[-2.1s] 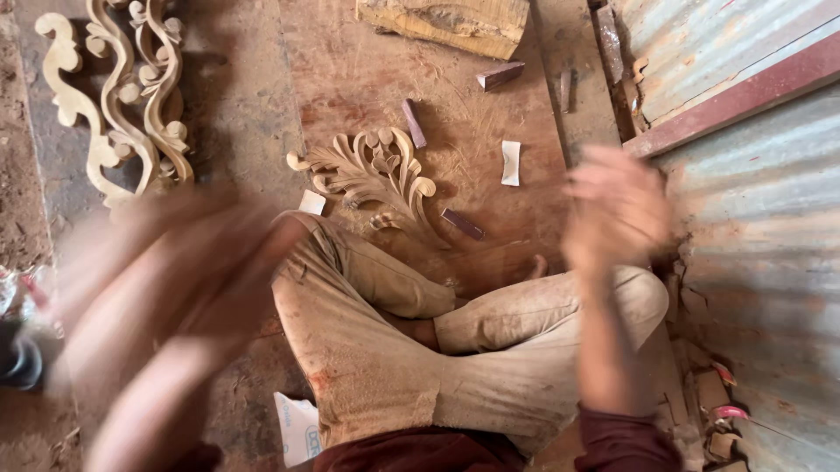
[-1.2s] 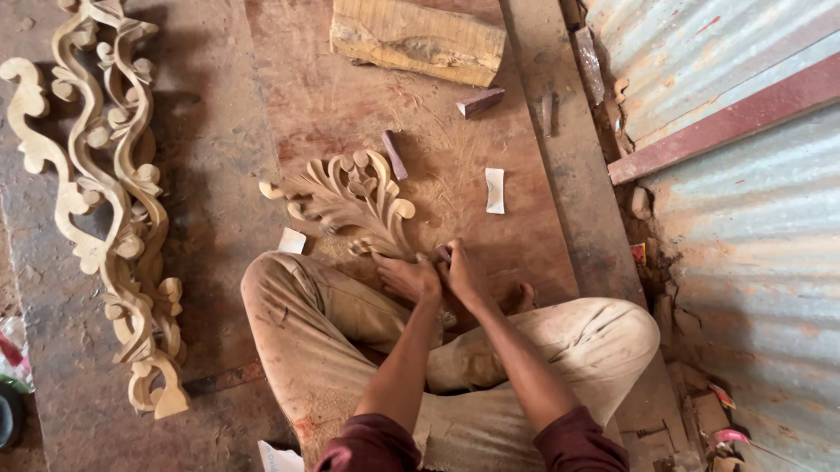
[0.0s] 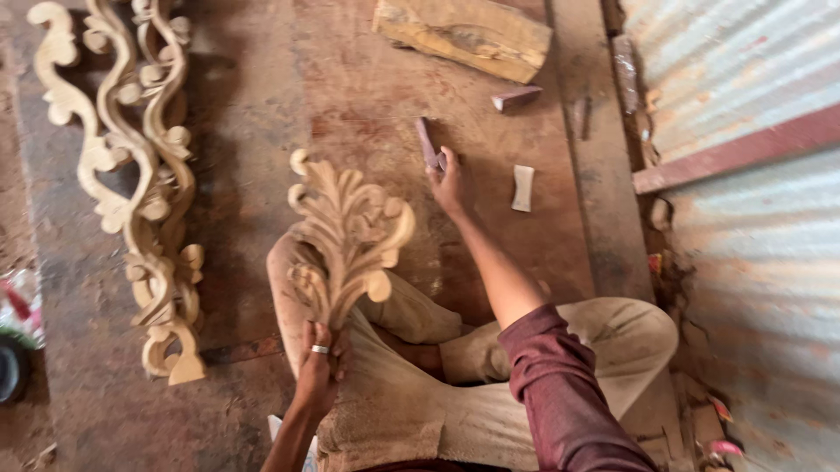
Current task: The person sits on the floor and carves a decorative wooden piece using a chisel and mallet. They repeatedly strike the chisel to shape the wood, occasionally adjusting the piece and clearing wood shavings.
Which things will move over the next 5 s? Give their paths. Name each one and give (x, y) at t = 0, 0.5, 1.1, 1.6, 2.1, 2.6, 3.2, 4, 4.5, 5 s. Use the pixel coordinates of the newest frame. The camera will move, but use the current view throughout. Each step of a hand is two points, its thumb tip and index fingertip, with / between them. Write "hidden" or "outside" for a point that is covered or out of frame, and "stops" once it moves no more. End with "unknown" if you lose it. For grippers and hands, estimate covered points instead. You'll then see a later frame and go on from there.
carved wooden leaf ornament: (346, 236) (374, 204) (374, 194) (356, 201) (421, 215) (428, 205) (406, 197) (371, 171) (300, 264) (332, 298)
small folded dark sandpaper: (442, 161) (455, 146) (418, 126) (469, 150) (476, 191) (484, 193) (473, 199) (445, 225) (420, 291) (423, 269)
long folded purple sandpaper: (427, 142) (427, 142) (408, 115) (459, 136) (471, 151) stops
left hand: (318, 323)/(329, 328) (358, 300)/(355, 291) (356, 270)/(349, 265) (351, 270)/(338, 255) (365, 264)/(376, 241) (390, 240)/(392, 209) (365, 216)/(365, 196) (404, 244)/(406, 206) (363, 279)/(356, 240) (322, 303)/(344, 254)
right hand: (429, 165)/(441, 147) (441, 150)/(456, 139) (417, 135)/(422, 111) (464, 156)/(475, 140) (471, 202)/(475, 191) (469, 211)/(474, 196) (460, 216)/(463, 201) (416, 247)/(422, 215) (412, 305)/(399, 289) (396, 268)/(397, 241)

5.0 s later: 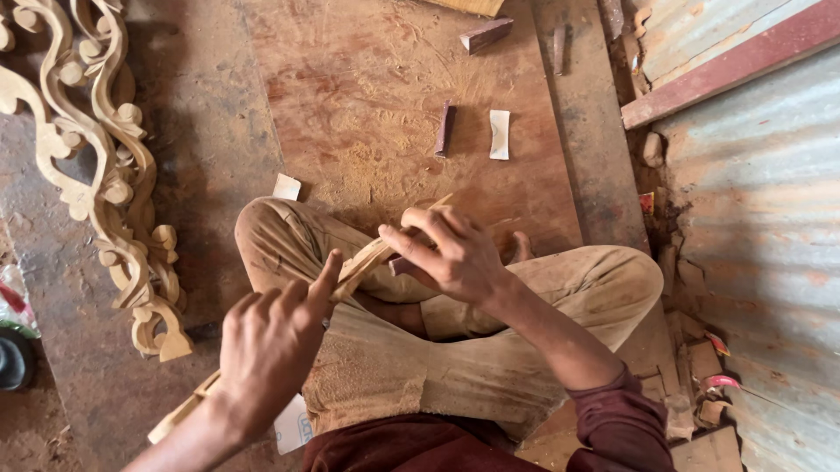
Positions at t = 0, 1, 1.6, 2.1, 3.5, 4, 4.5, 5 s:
carved wooden leaf ornament: (322, 299) (348, 261) (353, 261) (346, 260) (294, 245) (333, 248) (346, 241) (330, 245)
small folded dark sandpaper: (404, 266) (421, 218) (421, 217) (423, 216) (382, 227) (424, 202) stops
left hand: (312, 305)/(328, 251) (400, 241)/(409, 223) (340, 343)/(366, 239) (327, 294)/(338, 280) (281, 233)/(265, 170) (320, 244)/(308, 246) (345, 234)/(329, 236) (361, 231)/(379, 194)
right hand: (387, 259)/(384, 231) (408, 223)/(407, 199) (410, 224)/(406, 192) (400, 224)/(405, 190) (370, 230)/(376, 228) (401, 210)/(406, 181) (415, 214)/(413, 189) (418, 209)/(415, 187)

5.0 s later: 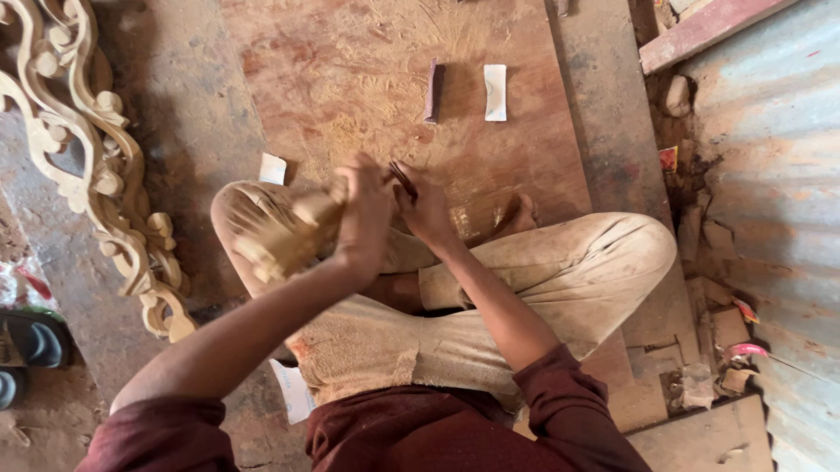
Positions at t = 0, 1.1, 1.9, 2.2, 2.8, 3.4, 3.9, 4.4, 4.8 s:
carved wooden leaf ornament: (304, 226) (289, 217) (282, 246) (327, 252) (337, 233) (321, 192) (317, 193) (309, 183) (306, 183)
small folded dark sandpaper: (403, 181) (412, 171) (395, 182) (396, 206) (399, 198) (399, 182) (398, 175) (401, 179) (396, 184)
left hand: (336, 210)/(352, 170) (344, 250)/(295, 182) (302, 232)/(325, 207) (366, 289)/(389, 258) (323, 270)/(332, 241) (310, 198)/(313, 175) (310, 218)/(311, 221) (290, 186)/(305, 191) (281, 169)/(304, 169)
right hand: (396, 183)/(393, 159) (407, 179)/(417, 153) (391, 183)/(388, 146) (390, 208)/(376, 167) (396, 204)/(383, 158) (398, 184)/(388, 156) (386, 178)/(377, 160) (392, 187)/(383, 185) (389, 168)/(381, 157)

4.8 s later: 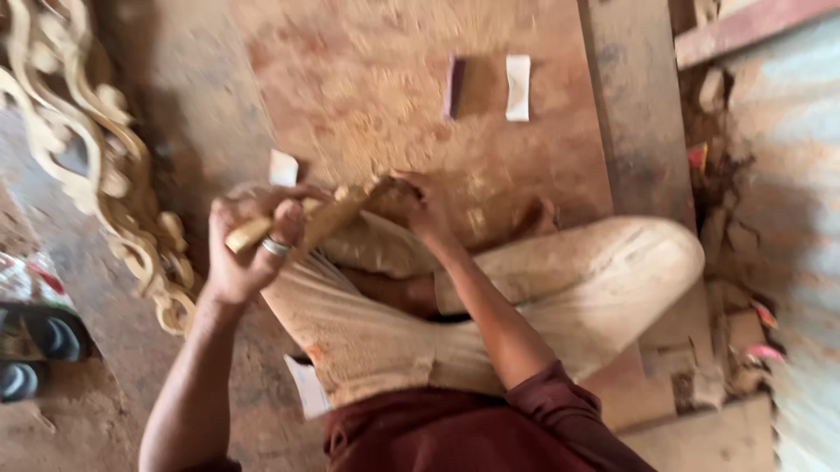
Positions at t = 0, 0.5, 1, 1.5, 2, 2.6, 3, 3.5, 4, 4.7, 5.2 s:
small folded dark sandpaper: (409, 191) (415, 182) (423, 184) (422, 187) (425, 193) (421, 187) stops
left hand: (300, 205)/(322, 199) (305, 205)/(317, 217) (306, 211)/(328, 210) (306, 212)/(327, 207) (322, 210)/(339, 214) (309, 202)/(311, 236) (308, 200)/(330, 204) (309, 202)/(317, 229) (308, 203)/(318, 217) (310, 205)/(314, 217) (314, 206)/(317, 227)
right hand: (402, 175)/(394, 163) (403, 176)/(392, 165) (409, 177)/(404, 166) (407, 178)/(401, 165) (420, 180)/(411, 177) (410, 181)/(401, 167) (413, 174)/(405, 162) (409, 177)/(402, 167) (409, 172)/(401, 162) (417, 173)/(409, 164) (409, 171)/(402, 164)

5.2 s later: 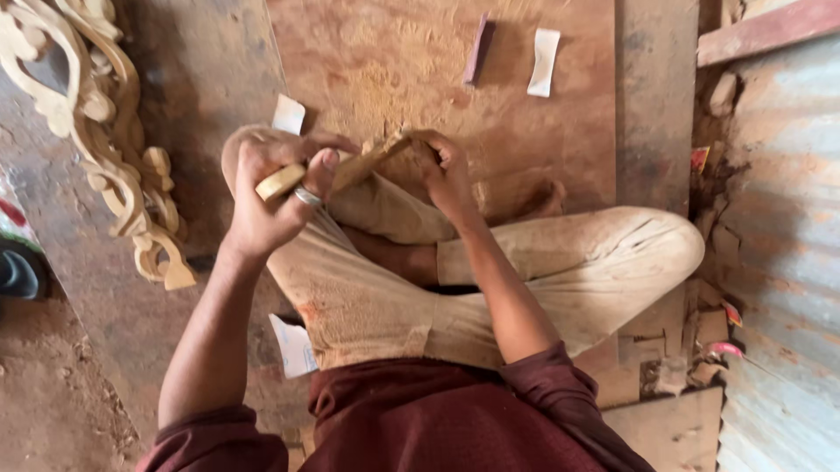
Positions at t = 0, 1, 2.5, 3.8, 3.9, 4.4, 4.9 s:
carved wooden leaf ornament: (346, 168) (327, 184) (386, 112) (404, 151) stops
small folded dark sandpaper: (430, 155) (460, 127) (422, 182) (432, 188) (431, 178) (437, 163) (428, 165)
left hand: (330, 153)/(330, 176) (265, 198)/(276, 214) outside/(355, 5) (404, 43)/(390, 31) (407, 44)/(388, 31) (414, 51)/(382, 24) (423, 34)/(394, 17)
right hand: (417, 138)/(410, 129) (454, 121)/(447, 106) (419, 182)/(426, 170) (435, 180)/(423, 161) (432, 179)/(425, 160) (430, 161)/(429, 163) (420, 152)/(422, 161)

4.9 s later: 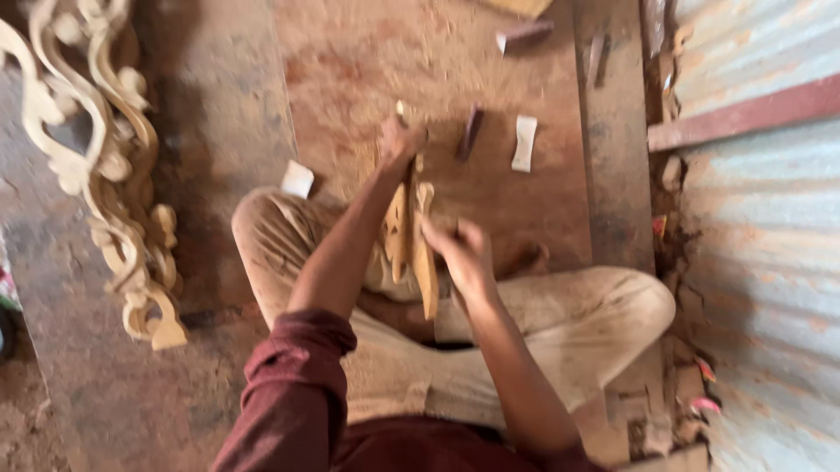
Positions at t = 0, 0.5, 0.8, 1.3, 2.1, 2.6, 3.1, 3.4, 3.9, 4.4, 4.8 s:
carved wooden leaf ornament: (409, 216) (399, 214) (403, 215) (400, 216) (408, 210) (404, 213) (407, 207) (425, 206) (417, 205) (385, 201) (371, 225)
small folded dark sandpaper: (436, 231) (400, 214) (407, 197) (398, 225) (429, 222) (432, 274) (450, 315) (472, 276) (480, 260) (464, 225) (442, 227)
left hand: (431, 121)/(404, 105) (411, 114)/(405, 106) (415, 106)/(414, 112) (413, 123)/(411, 120) (407, 116)/(397, 108) (402, 119)/(399, 114) (392, 122)/(388, 115) (370, 138)/(324, 124) (414, 207)/(423, 196) (373, 175)/(367, 189) (372, 193)/(372, 207)
right hand: (429, 219)/(431, 227) (400, 207)/(402, 216) (403, 203)/(407, 211) (397, 200)/(405, 208) (419, 227)/(429, 232) (424, 258)/(441, 264) (438, 314)/(446, 312) (450, 274)/(465, 243) (466, 249)/(467, 245) (458, 238)/(463, 213) (431, 220)/(423, 214)

